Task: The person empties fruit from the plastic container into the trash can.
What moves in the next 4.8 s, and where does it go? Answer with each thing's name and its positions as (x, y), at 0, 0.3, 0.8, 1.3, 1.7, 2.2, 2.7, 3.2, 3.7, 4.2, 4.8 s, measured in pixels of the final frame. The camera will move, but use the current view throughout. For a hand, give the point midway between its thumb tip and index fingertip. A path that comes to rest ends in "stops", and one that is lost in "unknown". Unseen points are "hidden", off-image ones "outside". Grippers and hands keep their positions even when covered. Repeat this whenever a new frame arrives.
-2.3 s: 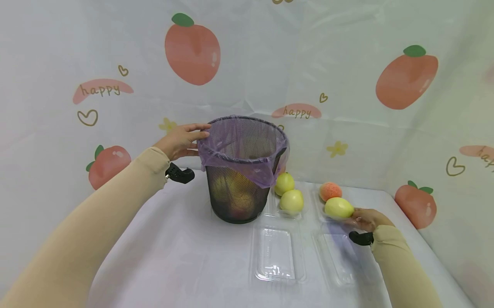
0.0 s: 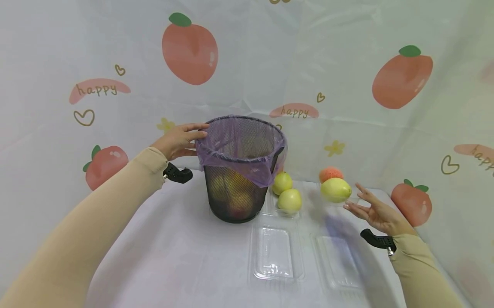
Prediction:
clear plastic container: (334, 191) (333, 179) (331, 155) (319, 130) (310, 122) (301, 115) (292, 112) (287, 111) (285, 111) stops
red-orange peach: (331, 176) (330, 165) (328, 139) (317, 114) (307, 104) (298, 97) (288, 96) (282, 95) (279, 94) (277, 96) (274, 95)
yellow lemon: (336, 190) (334, 179) (331, 155) (317, 132) (306, 126) (299, 119) (291, 119) (287, 118) (285, 119) stops
right hand: (360, 190) (358, 181) (357, 155) (347, 127) (332, 115) (322, 102) (310, 98) (304, 97) (300, 97) (299, 98) (296, 96)

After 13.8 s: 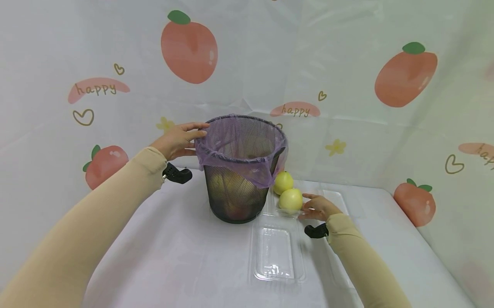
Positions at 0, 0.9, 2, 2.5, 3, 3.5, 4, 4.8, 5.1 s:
clear plastic container: (289, 201) (289, 196) (301, 187) (311, 178) (318, 171) (325, 157) (329, 140) (320, 120) (315, 113)
yellow pear: (291, 200) (291, 197) (300, 187) (309, 178) (317, 171) (322, 159) (325, 141) (314, 123) (309, 117)
yellow pear: (283, 181) (284, 179) (300, 169) (310, 160) (317, 152) (323, 138) (328, 119) (320, 99) (316, 92)
right hand: (302, 203) (304, 197) (320, 185) (332, 179) (341, 172) (348, 157) (351, 136) (339, 109) (332, 101)

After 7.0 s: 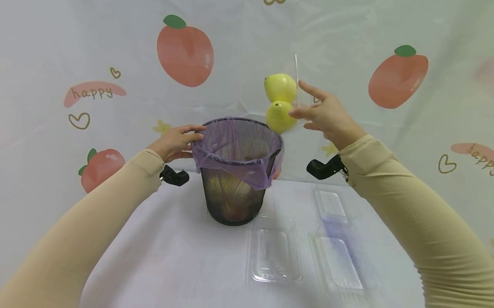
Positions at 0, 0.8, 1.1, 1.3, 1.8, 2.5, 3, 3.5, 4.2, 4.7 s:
clear plastic container: (288, 101) (291, 91) (295, 91) (297, 95) (306, 111) (321, 137) (312, 157) (297, 181) (287, 193) (285, 196)
yellow pear: (280, 88) (246, 162) stops
right hand: (291, 94) (294, 89) (300, 87) (310, 89) (326, 102) (343, 132) (333, 155) (317, 176) (302, 186) (300, 189)

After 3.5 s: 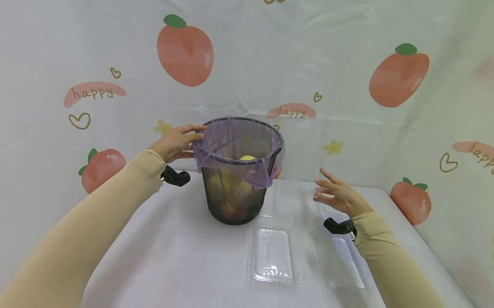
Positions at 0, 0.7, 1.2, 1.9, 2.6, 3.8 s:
clear plastic container: (298, 181) (288, 192) (285, 195) stops
right hand: (317, 176) (303, 185) (301, 188) (303, 194) (304, 202) unknown

